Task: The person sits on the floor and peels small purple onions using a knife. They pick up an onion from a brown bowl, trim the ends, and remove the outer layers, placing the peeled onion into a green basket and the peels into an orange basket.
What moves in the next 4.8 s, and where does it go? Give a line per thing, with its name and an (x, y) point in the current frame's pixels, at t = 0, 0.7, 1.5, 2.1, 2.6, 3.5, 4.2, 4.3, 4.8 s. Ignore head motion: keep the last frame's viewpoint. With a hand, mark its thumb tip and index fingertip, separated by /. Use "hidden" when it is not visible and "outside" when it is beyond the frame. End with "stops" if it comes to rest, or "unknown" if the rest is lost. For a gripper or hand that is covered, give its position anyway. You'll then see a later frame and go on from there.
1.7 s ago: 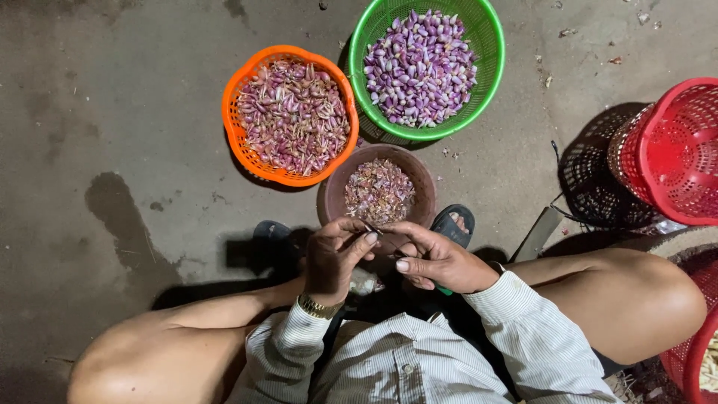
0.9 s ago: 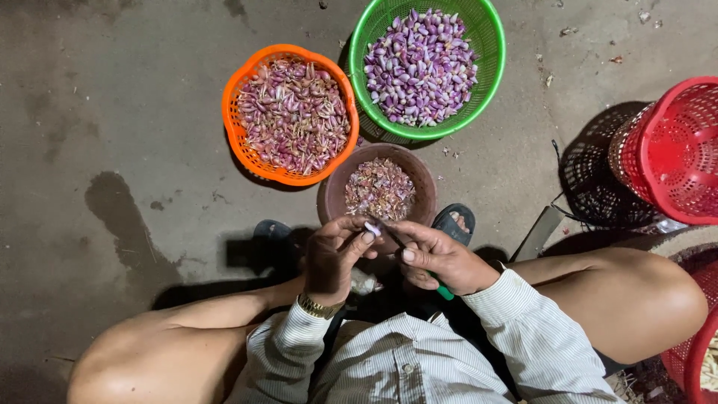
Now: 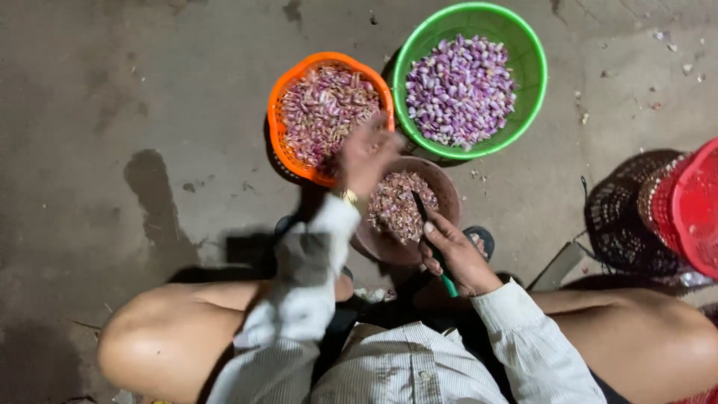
green-handled knife: (434, 244) (424, 243) (438, 216) (430, 237) (422, 253) (430, 262) (432, 261) (436, 254) (424, 258)
small purple onion: hidden hidden (409, 240) (400, 236) (392, 234) (392, 227) (403, 236) (396, 234) (392, 232)
left hand: (401, 139)/(384, 116) (318, 149)/(314, 140) (411, 250)/(416, 231) (414, 241)/(413, 228) (400, 241)/(394, 232) (389, 223)/(390, 221) (408, 239)/(401, 234) (400, 235)/(398, 232) (394, 235)/(391, 231)
right hand: (429, 225)/(421, 208) (415, 238)/(412, 213) (420, 240)/(437, 191) (426, 238)/(425, 207) (427, 267)/(415, 228) (428, 266)/(419, 227) (427, 260)/(420, 232) (432, 252)/(426, 225) (425, 268)/(412, 228)

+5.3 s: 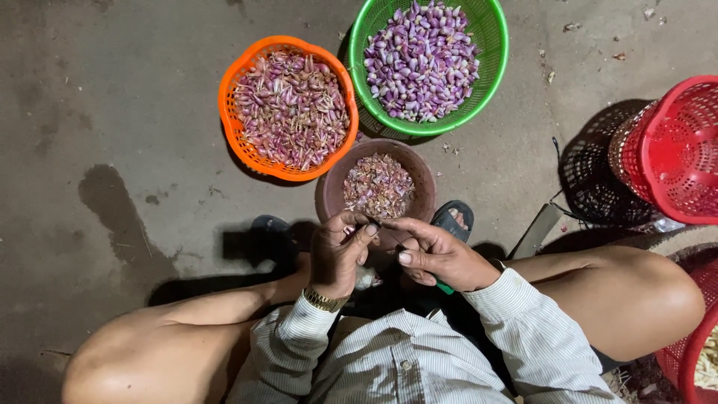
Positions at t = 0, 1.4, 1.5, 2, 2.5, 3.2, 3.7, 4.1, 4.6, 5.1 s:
green-handled knife: (405, 251) (415, 235) (419, 235) (417, 220) (411, 248) (405, 253) (414, 254) (403, 252) (413, 231) (416, 217)
small purple onion: hidden (371, 205) (376, 222) (369, 227) (372, 223) (380, 236) (364, 221) (378, 230) (374, 218) (401, 129)
left hand: (373, 226)/(367, 222) (380, 212)/(367, 195) (383, 230)/(373, 216) (377, 231)/(376, 221) (373, 228)/(371, 215) (379, 237)/(372, 237) (362, 220)/(363, 216) (378, 236)/(368, 230) (370, 219)/(372, 214) (428, 125)/(408, 113)
right hand: (404, 256)/(386, 221) (403, 223)/(398, 192) (402, 227)/(401, 189) (405, 229)/(406, 184) (406, 248)/(392, 212) (405, 258)/(388, 226) (410, 254)/(397, 219) (403, 257)/(388, 225) (408, 221)/(397, 198) (404, 225)/(404, 226)

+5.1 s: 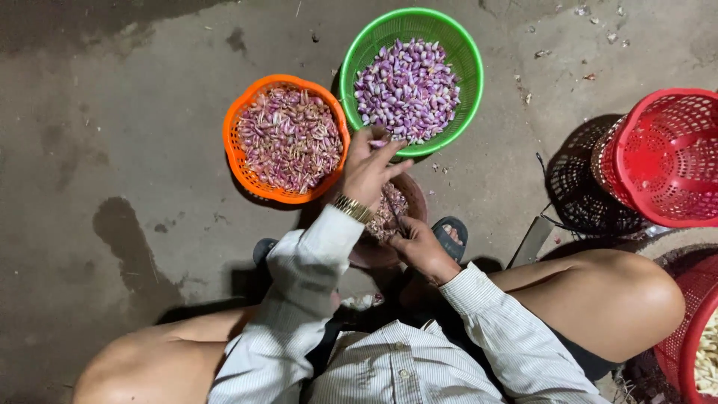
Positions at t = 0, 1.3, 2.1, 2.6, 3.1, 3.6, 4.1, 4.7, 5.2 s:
green-handled knife: (401, 227) (376, 249) (386, 259) (384, 258) (387, 259) (388, 260) (391, 257) (392, 253) (401, 241)
small purple onion: hidden (352, 237) (350, 234) (359, 240) (357, 237) (357, 237) (359, 237) (356, 233) (369, 188)
left hand: (401, 139)/(385, 130) (358, 240)/(351, 233) (348, 234)/(344, 227) (364, 245)/(351, 238) (354, 235)/(354, 229) (356, 239)/(348, 234) (356, 238)/(355, 230) (354, 236)/(352, 229) (360, 182)/(361, 181)
right hand: (390, 234)/(390, 235) (383, 262)/(365, 228) (387, 262)/(371, 229) (385, 263)/(368, 232) (387, 263)/(373, 230) (389, 267)/(368, 234) (389, 260)/(374, 230) (388, 255)/(377, 224) (391, 223)/(386, 205)

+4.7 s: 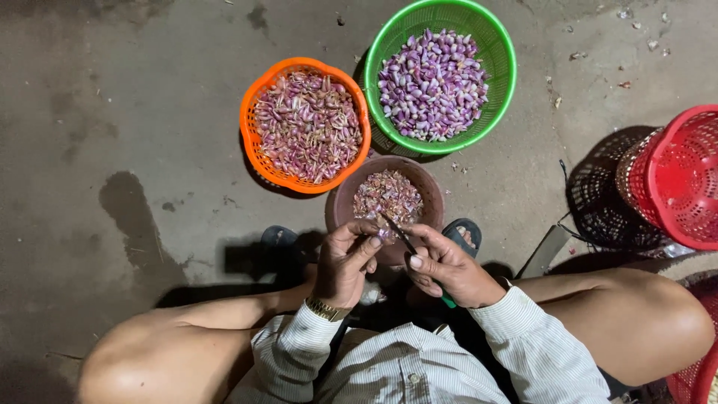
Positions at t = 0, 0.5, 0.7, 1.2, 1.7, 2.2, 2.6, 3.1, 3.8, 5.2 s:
green-handled knife: (418, 259) (423, 244) (432, 241) (429, 232) (413, 244) (417, 234) (418, 227) (420, 240) (421, 261) (413, 258)
small purple onion: (380, 235) (396, 188) hidden hidden hidden hidden hidden hidden hidden hidden
small purple onion: hidden hidden hidden hidden hidden (341, 175) (396, 241) (405, 249) (385, 235) (384, 237)
left hand: (378, 238)/(376, 231) (387, 182)/(388, 180) (342, 123)/(333, 109) (322, 158)/(329, 163) (324, 168)/(321, 167) (342, 173)/(339, 165) (393, 249)/(392, 238) (404, 254)/(404, 246) (385, 240)/(378, 231) (390, 241)/(377, 233)
right hand: (414, 260)/(404, 228) (415, 226)/(409, 206) (421, 218)/(413, 229) (406, 234)/(409, 238) (398, 242)/(393, 210) (397, 240)/(397, 198) (400, 241)/(409, 200) (408, 250)/(406, 209) (418, 258)/(404, 226) (414, 266)/(398, 230)

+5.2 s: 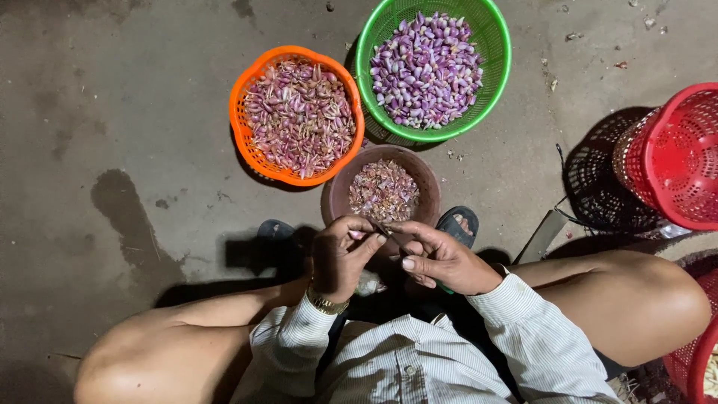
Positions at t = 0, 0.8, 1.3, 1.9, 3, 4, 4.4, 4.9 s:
green-handled knife: (407, 254) (418, 244) (410, 250) (400, 254) (416, 256) (410, 249) (411, 241) (406, 254)
small purple onion: (378, 233) (443, 118) hidden hidden hidden hidden hidden hidden
small purple onion: hidden hidden (367, 221) (370, 235) (367, 222) (388, 233) (383, 230) (377, 229)
left hand: (384, 237)/(371, 229) (447, 119)/(429, 116) (369, 224)/(364, 215) (377, 239)/(371, 231) (362, 219)/(359, 212) (395, 239)/(386, 228) (386, 234)/(382, 223) (379, 233)/(371, 226)
right hand: (409, 262)/(392, 226) (409, 221)/(403, 207) (407, 242)/(391, 214) (405, 267)/(388, 228) (410, 258)/(397, 221) (402, 249)/(398, 227) (409, 244)/(403, 221) (405, 255)/(389, 226)

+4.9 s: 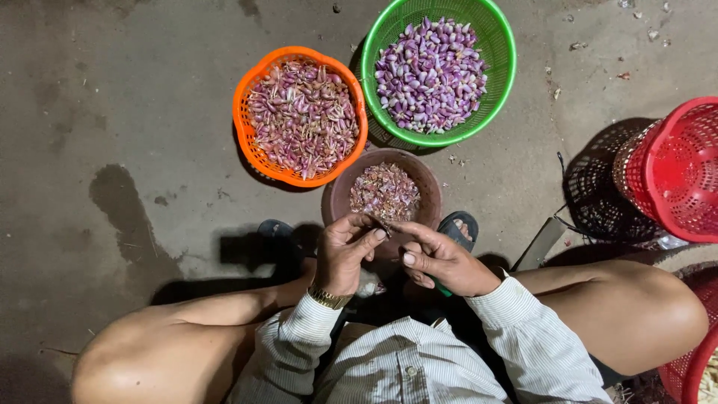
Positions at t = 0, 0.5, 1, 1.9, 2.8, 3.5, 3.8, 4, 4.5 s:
green-handled knife: (409, 254) (415, 249) (412, 256) (430, 220) (426, 216) (436, 223) (439, 218) (437, 218) (423, 238)
small purple onion: hidden hidden hidden hidden (348, 155) (400, 230) (405, 226) (402, 223) (377, 217)
left hand: (383, 231)/(374, 224) (379, 227)/(377, 218) (381, 230)/(374, 216) (331, 106)/(335, 101) (351, 154)/(342, 145) (394, 226)/(389, 218) (382, 217)/(381, 212) (398, 230)/(395, 218) (378, 226)/(377, 203)
right hand: (409, 255)/(394, 225) (412, 250)/(400, 219) (408, 260)/(393, 227) (408, 219)/(413, 225) (402, 215)/(401, 215) (410, 224)/(414, 222) (418, 220)/(419, 215) (413, 221)/(414, 216) (425, 235)/(407, 204)

